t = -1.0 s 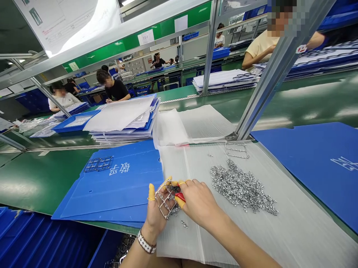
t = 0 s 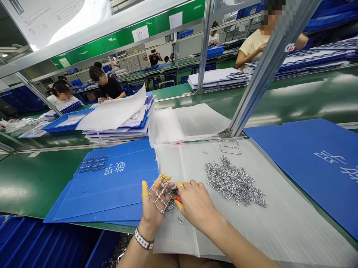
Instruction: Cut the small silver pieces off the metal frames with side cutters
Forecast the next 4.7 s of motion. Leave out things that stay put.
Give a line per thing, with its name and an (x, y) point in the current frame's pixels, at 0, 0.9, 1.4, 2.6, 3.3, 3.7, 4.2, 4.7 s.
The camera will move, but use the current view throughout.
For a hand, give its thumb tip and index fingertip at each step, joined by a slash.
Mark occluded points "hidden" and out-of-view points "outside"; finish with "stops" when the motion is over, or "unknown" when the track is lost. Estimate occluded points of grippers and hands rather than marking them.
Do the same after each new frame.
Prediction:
red-handled side cutters: (176, 197) (172, 203) (171, 204) (165, 197) (165, 196) (166, 196) (166, 198) (173, 191)
left hand: (146, 180)/(164, 174) (144, 180)/(161, 173) (145, 180)/(161, 172) (137, 180)/(155, 173) (141, 182)/(158, 174) (142, 183)/(157, 174) (144, 183)/(159, 174) (144, 181)/(163, 175)
right hand: (180, 197)/(181, 193) (175, 203)/(175, 197) (178, 202)/(175, 197) (163, 199)/(161, 187) (162, 199)/(164, 190) (163, 199)/(163, 188) (167, 198)/(166, 191) (173, 191)/(175, 188)

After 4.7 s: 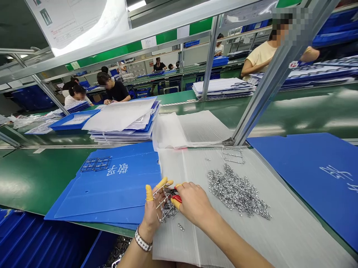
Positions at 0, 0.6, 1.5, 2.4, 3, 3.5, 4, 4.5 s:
red-handled side cutters: (176, 196) (177, 196) (177, 196) (180, 204) (178, 202) (178, 202) (174, 209) (185, 202)
silver metal grid frame: (163, 203) (163, 202) (164, 201) (163, 198) (162, 197) (161, 197) (162, 196) (158, 196)
left hand: (148, 184)/(167, 179) (150, 186)/(167, 179) (151, 185)/(167, 180) (147, 182)/(165, 176) (148, 186)/(163, 176) (145, 184)/(161, 175) stops
right hand: (176, 196)/(178, 194) (176, 197)/(180, 198) (176, 197)/(179, 196) (182, 205)/(183, 200) (180, 203)/(181, 198) (180, 203)/(181, 199) (176, 208)/(176, 203) (184, 203)/(184, 197)

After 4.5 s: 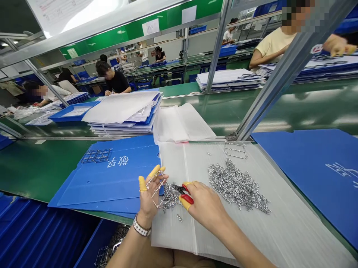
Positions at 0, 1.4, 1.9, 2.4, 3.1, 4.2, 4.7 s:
red-handled side cutters: (185, 195) hidden hidden hidden (168, 196) (178, 189) (182, 192)
silver metal grid frame: (104, 155) (110, 164) (105, 160) (139, 182) (160, 192) (167, 194) (167, 195)
left hand: (141, 175)/(159, 167) (114, 173)/(115, 162) (110, 161)/(109, 147) (127, 170)/(142, 163) (151, 178)/(165, 174) (155, 179)/(170, 175) (153, 178)/(169, 175)

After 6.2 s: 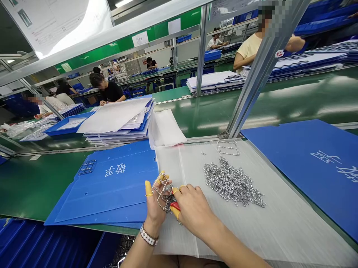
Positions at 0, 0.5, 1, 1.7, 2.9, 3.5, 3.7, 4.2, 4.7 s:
red-handled side cutters: (174, 204) (178, 195) (176, 194) (169, 198) (177, 192) (176, 193) (180, 193) (180, 198) (179, 198)
silver metal grid frame: (163, 192) (161, 188) (159, 186) (161, 197) (164, 198) (163, 199) (164, 199) (163, 194) (163, 194)
left hand: (148, 180)/(164, 175) (155, 184)/(160, 174) (150, 185)/(151, 172) (147, 181)/(164, 176) (150, 181)/(168, 176) (151, 182)/(168, 177) (149, 181)/(166, 177) (147, 179)/(165, 174) (149, 180)/(165, 174)
right hand: (176, 204)/(175, 196) (175, 198)/(177, 195) (174, 194)/(169, 190) (167, 200)/(168, 192) (176, 193)/(179, 189) (178, 194)/(180, 191) (180, 194)/(183, 191) (180, 199)/(182, 195) (181, 199)/(183, 195)

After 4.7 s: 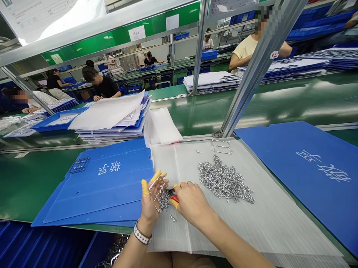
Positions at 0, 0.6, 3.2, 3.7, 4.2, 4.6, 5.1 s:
red-handled side cutters: (174, 196) (170, 203) hidden (157, 197) (157, 198) (162, 199) (167, 190)
silver metal grid frame: (79, 165) (79, 165) (113, 182) (146, 192) (149, 193) (153, 194) (156, 195)
left hand: (144, 179)/(160, 172) (142, 177)/(158, 171) (97, 175)/(112, 163) (132, 178)/(150, 171) (138, 179)/(154, 174) (140, 180)/(156, 174) (142, 179)/(160, 175)

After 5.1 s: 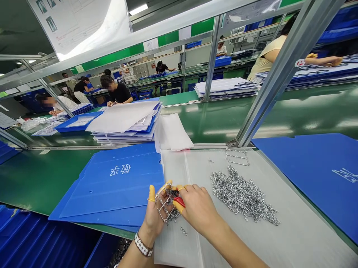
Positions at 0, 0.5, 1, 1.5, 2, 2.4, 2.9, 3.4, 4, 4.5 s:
red-handled side cutters: (178, 199) (177, 200) (183, 205) (184, 206) (178, 210) (178, 210) (169, 216) (160, 222) (173, 202) (174, 204)
silver metal grid frame: (167, 203) (166, 205) (166, 201) (165, 197) (166, 195) (167, 195) (164, 194) (162, 192) (164, 198) (164, 199)
left hand: (153, 185)/(171, 182) (154, 186)/(172, 184) (152, 182)/(171, 181) (151, 181)/(169, 179) (151, 180)/(168, 176) (152, 180)/(168, 176) (166, 190)/(171, 177) (145, 179)/(161, 173) (150, 183)/(166, 177) (151, 184)/(166, 178)
right hand: (179, 199)/(179, 195) (180, 201)/(180, 196) (184, 205)/(186, 201) (184, 205)/(185, 199) (178, 209)/(179, 202) (180, 208)/(179, 201) unknown

